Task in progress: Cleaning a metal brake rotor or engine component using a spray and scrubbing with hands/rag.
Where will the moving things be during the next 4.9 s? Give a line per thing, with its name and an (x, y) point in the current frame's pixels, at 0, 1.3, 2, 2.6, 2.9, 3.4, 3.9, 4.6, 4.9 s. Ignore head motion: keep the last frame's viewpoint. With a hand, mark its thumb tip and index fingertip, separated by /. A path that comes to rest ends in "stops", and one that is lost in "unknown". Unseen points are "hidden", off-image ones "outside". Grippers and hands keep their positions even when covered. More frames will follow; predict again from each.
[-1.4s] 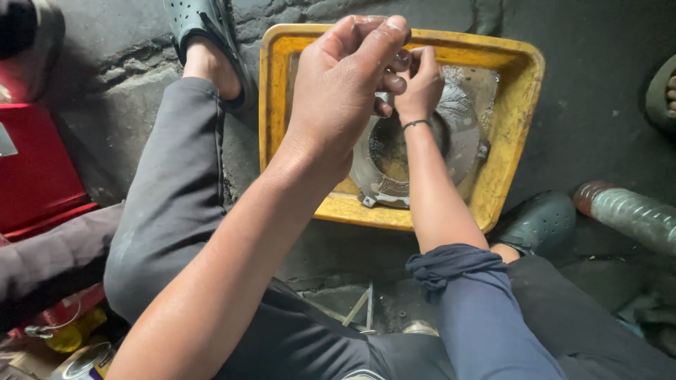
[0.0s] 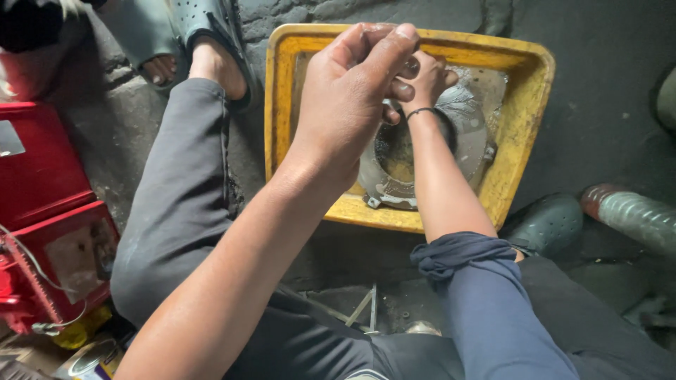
left hand: (406, 32)/(412, 42) (397, 37)/(401, 49) (397, 37)/(405, 52) (396, 37)/(402, 51) (394, 38)/(398, 49) (398, 37)/(405, 51) (397, 38)/(400, 52) (407, 36)/(410, 50) (407, 38)/(412, 52)
right hand: (397, 52)/(400, 61) (396, 63)/(406, 64) (401, 54)/(406, 64) (397, 60)/(408, 66) (402, 67)/(413, 67) (396, 64)/(406, 70) (397, 65)/(408, 72) (362, 98)/(372, 95) (367, 94)/(372, 93)

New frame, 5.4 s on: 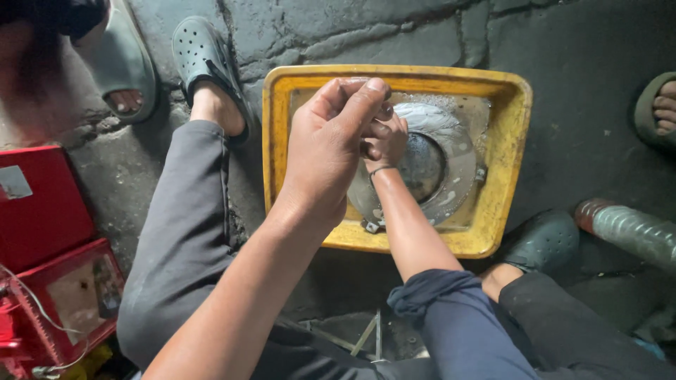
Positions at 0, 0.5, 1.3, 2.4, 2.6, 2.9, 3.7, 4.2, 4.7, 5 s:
small dark abrasive pad: hidden (413, 113) hidden (435, 130) (423, 134) (437, 128) (512, 145) stops
left hand: (375, 82)/(380, 93) (361, 68)/(367, 77) (363, 66)/(372, 75) (383, 72)/(388, 81) (384, 71)/(391, 80) (386, 71)/(393, 81) (387, 73)/(392, 83) (391, 72)/(397, 81) (387, 73)/(394, 81) (394, 71)/(398, 80)
right hand: (351, 105)/(361, 104) (402, 111)/(409, 108) (385, 130)/(383, 127) (388, 130)/(394, 118) (395, 127)/(411, 111) (409, 123)/(427, 108) (354, 159)/(367, 130) (348, 162)/(363, 131) (346, 155)/(359, 128) (386, 128)/(418, 108)

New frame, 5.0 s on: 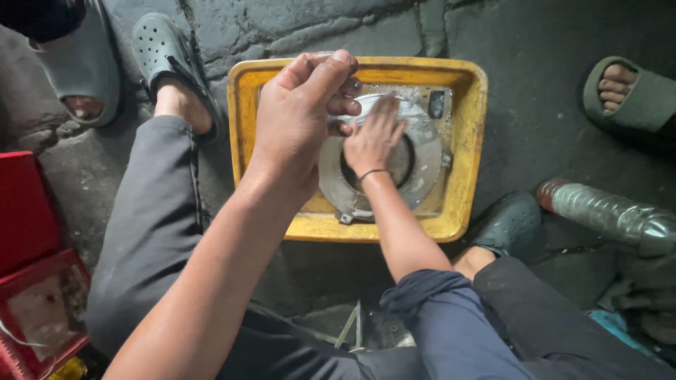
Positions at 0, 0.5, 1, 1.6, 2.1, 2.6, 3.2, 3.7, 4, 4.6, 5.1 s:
small dark abrasive pad: (436, 103) (436, 103) (436, 103) (436, 103) (436, 103) (436, 103) (436, 103) (419, 95) (400, 105) hidden hidden
right hand: (353, 120)/(383, 98) (366, 117)/(394, 92) (360, 122)/(381, 96) (366, 124)/(394, 102) (356, 133)/(382, 110) (353, 131)/(378, 107) (390, 110)/(402, 97) (412, 94)/(428, 91) (410, 103)/(432, 87) (328, 152)/(344, 122) (319, 153)/(335, 126)

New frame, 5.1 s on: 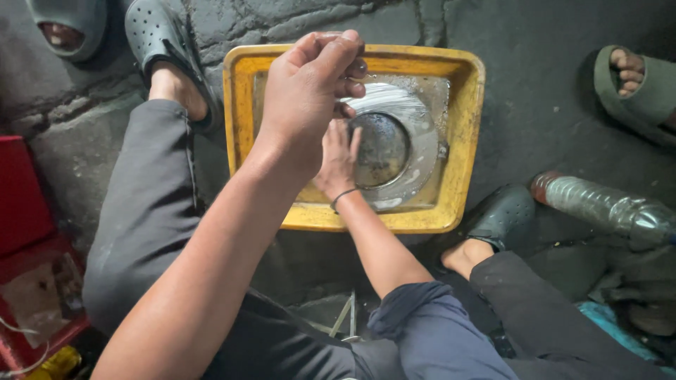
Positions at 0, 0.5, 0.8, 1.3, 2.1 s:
small dark abrasive pad: hidden (380, 100) (432, 120) (375, 111) (381, 109)
left hand: (350, 38)/(354, 53) (357, 36)/(362, 48) (355, 38)/(360, 50) (360, 40)/(359, 42) (363, 36)/(364, 43)
right hand: (316, 147)/(332, 120) (344, 120)/(375, 93) (386, 123)/(421, 117) (335, 143)/(345, 118) (347, 137)/(365, 111)

